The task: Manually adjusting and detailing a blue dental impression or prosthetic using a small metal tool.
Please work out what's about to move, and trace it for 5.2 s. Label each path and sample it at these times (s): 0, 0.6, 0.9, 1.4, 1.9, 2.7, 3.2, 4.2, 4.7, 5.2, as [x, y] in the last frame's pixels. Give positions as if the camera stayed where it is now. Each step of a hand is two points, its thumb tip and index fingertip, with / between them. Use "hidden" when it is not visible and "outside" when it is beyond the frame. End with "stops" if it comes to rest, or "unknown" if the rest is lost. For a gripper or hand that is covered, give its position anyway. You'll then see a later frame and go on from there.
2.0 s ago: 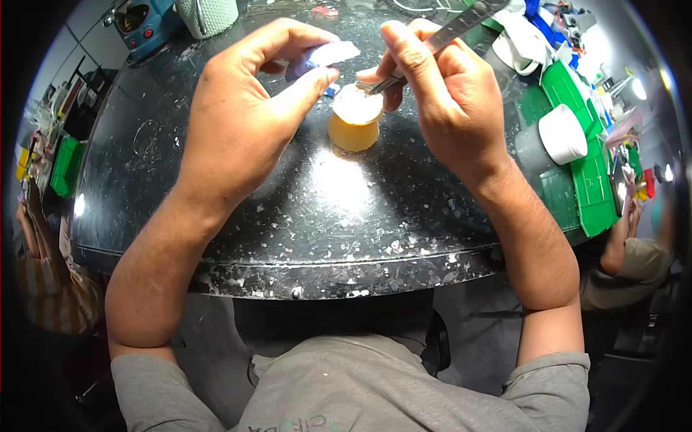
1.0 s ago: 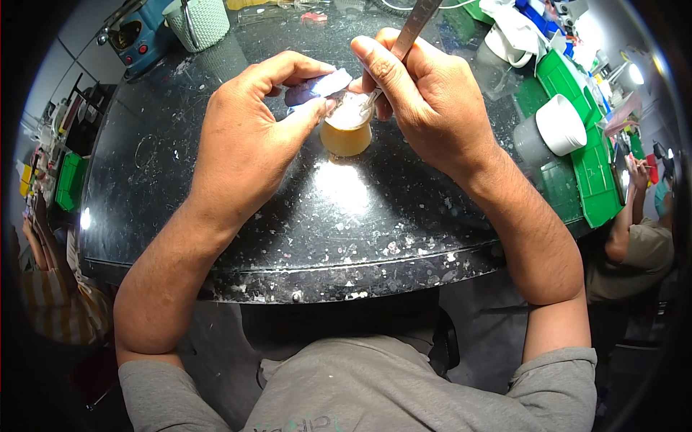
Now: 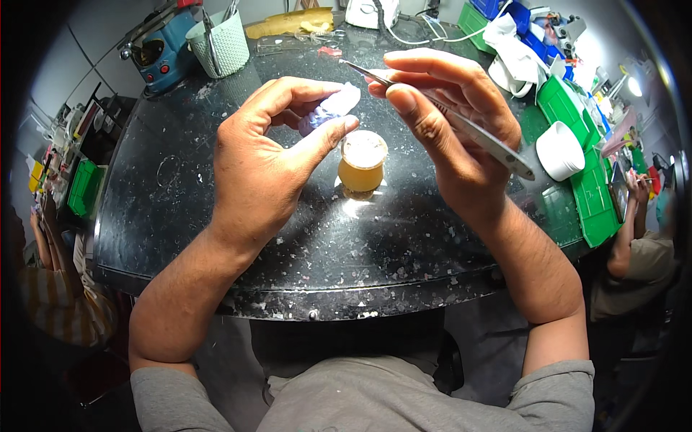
blue dental arch model: [333, 107] [336, 91] [337, 90] [336, 90] [322, 100] [311, 121] [306, 120] [318, 90] stops
metal scalpel: [446, 112] [442, 136] [442, 142] [449, 140] [431, 171] [418, 179] [414, 181] [426, 178] stops
left hand: [343, 129]/[342, 95] [333, 120]/[332, 74] [326, 120]/[325, 76] [327, 123]/[324, 80] [336, 121]/[321, 79] [349, 132]/[328, 108] [345, 132]/[321, 105] [331, 116]/[310, 44] stops
right hand: [397, 101]/[400, 57] [391, 120]/[404, 82] [400, 119]/[414, 84] [401, 120]/[417, 86] [383, 143]/[399, 123] [371, 152]/[377, 130] [366, 161]/[370, 135] [375, 143]/[382, 124] [373, 145]/[379, 123] [375, 142]/[385, 118]

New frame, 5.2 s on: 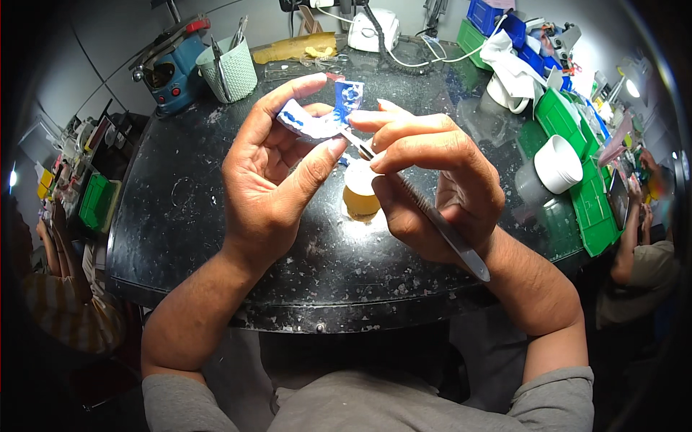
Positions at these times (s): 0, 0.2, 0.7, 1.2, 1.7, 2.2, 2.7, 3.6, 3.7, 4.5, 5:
blue dental arch model: [323, 123] [322, 124] [319, 121] [320, 115] [318, 112] [310, 115] [296, 119] [337, 135] [337, 137] [309, 116] [307, 153]
metal scalpel: [418, 202] [415, 199] [414, 200] [411, 201] [429, 181] [431, 180] [433, 142] [416, 216] [415, 215] [434, 192] [437, 188]
left hand: [338, 148]/[317, 82] [335, 147]/[308, 74] [330, 151]/[298, 86] [326, 141]/[309, 83] [325, 141]/[317, 86] [296, 135]/[316, 98] [267, 136]/[306, 101] [287, 135]/[352, 115] [288, 134]/[352, 117] [302, 147]/[304, 88] [329, 186]/[301, 113]
right hand: [375, 173]/[381, 154] [374, 171]/[379, 155] [373, 176]/[379, 161] [370, 179]/[375, 163] [398, 157]/[399, 135] [393, 162]/[394, 124] [380, 141]/[377, 122] [366, 216]/[372, 184] [364, 217]/[371, 184] [391, 181]/[427, 149] [392, 184]/[431, 152]

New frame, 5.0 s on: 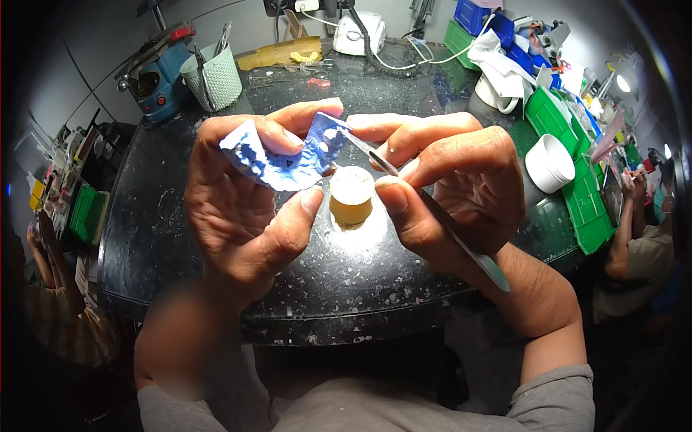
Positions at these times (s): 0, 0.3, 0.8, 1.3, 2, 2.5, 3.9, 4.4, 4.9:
left hand: [311, 200]/[277, 124] [301, 200]/[273, 125] [292, 211]/[275, 133] [294, 206]/[275, 128] [293, 202]/[278, 133] [297, 193]/[279, 136] [294, 195]/[284, 120] [295, 193]/[292, 117] [294, 193]/[297, 118]
right hand: [377, 197]/[418, 161] [374, 195]/[412, 159] [369, 194]/[407, 162] [371, 192]/[409, 163] [374, 183]/[405, 159] [375, 180]/[404, 160] [378, 185]/[407, 169] [375, 183]/[403, 168] [376, 181]/[401, 168]

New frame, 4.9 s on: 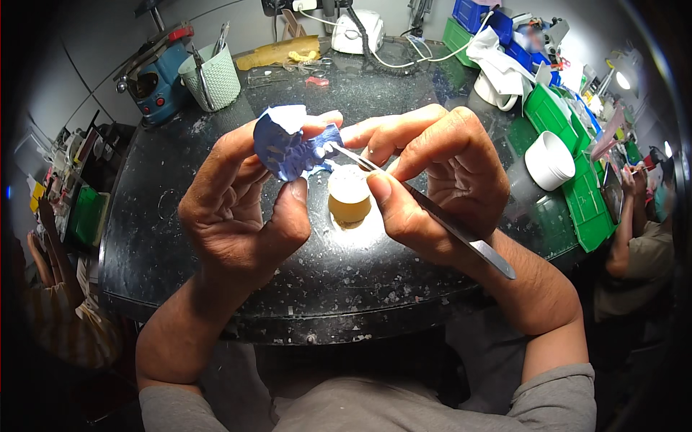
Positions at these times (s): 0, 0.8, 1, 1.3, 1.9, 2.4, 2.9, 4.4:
blue dental arch model: [291, 154] [285, 151] [285, 149] [288, 145] [286, 148] [283, 141] [285, 142] [302, 138]
metal scalpel: [427, 203] [426, 202] [430, 201] [439, 184] [435, 185] [431, 197] [424, 201] [434, 165]
left hand: [291, 191]/[292, 115] [291, 185]/[284, 116] [293, 186]/[287, 120] [296, 180]/[290, 116] [297, 184]/[283, 118] [294, 175]/[288, 117] [299, 176]/[286, 122] [272, 144]/[302, 88]
right hand: [373, 179]/[398, 165] [377, 178]/[399, 161] [382, 177]/[404, 160] [371, 171]/[389, 129] [365, 180]/[384, 147] [367, 179]/[378, 139] [364, 176]/[373, 148] [374, 144]/[381, 112]

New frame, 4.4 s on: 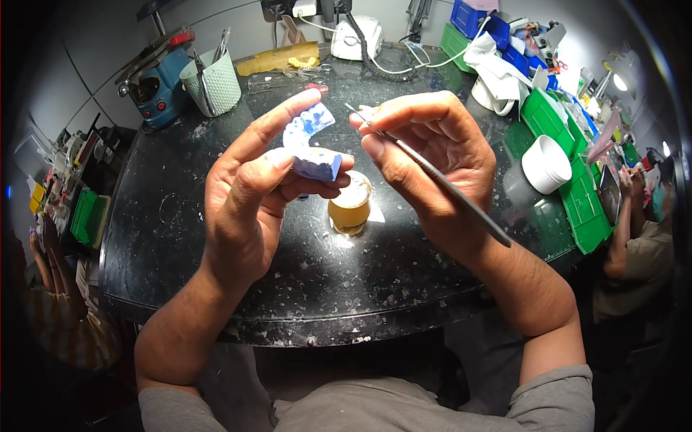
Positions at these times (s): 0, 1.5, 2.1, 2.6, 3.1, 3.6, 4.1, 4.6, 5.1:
blue dental arch model: [304, 145] [314, 158] [313, 159] [313, 160] [322, 152] [293, 142] [297, 146] [295, 138] [292, 131]
metal scalpel: [431, 171] [409, 207] [413, 209] [417, 208] [422, 202] [412, 192] [413, 201] [415, 202] [411, 207]
left hand: [276, 151]/[303, 96] [282, 147]/[330, 118] [278, 149]/[329, 120] [277, 148]/[325, 120] [323, 176]/[321, 128] [318, 161]/[286, 86] [322, 170]/[268, 85] [313, 167]/[290, 113] [309, 163]/[294, 100]
right hand: [373, 150]/[380, 120] [356, 178]/[368, 165] [358, 181]/[369, 169] [366, 185]/[367, 169] [361, 181]/[372, 152] [366, 175]/[359, 140] [363, 175]/[363, 158] [365, 178]/[363, 159] [359, 181]/[358, 159]

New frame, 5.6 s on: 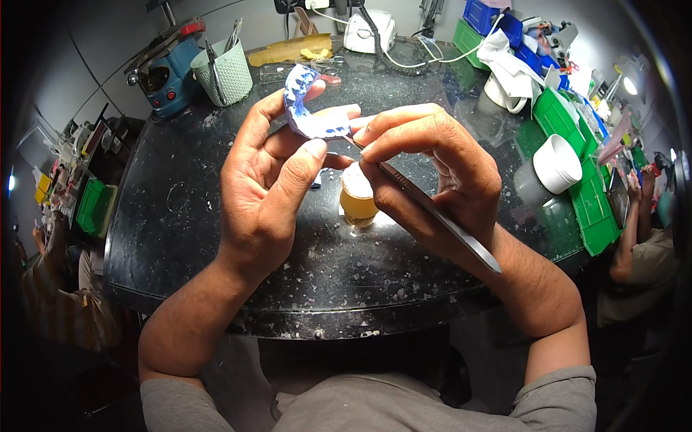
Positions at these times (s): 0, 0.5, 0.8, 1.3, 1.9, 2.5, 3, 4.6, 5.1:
blue dental arch model: [308, 117] [309, 118] [312, 118] [313, 121] [312, 128] [312, 132] stops
left hand: [316, 144]/[311, 84] [328, 147]/[319, 82] [330, 150]/[321, 81] [333, 153]/[320, 89] [336, 160]/[316, 116] unknown
right hand: [373, 174]/[374, 151] [368, 169]/[370, 152] [367, 168]/[370, 153] [371, 171]/[371, 157] [372, 174]/[376, 160] [372, 178]/[376, 160] [372, 182]/[377, 159] [373, 182]/[377, 162] [378, 176]/[386, 162]

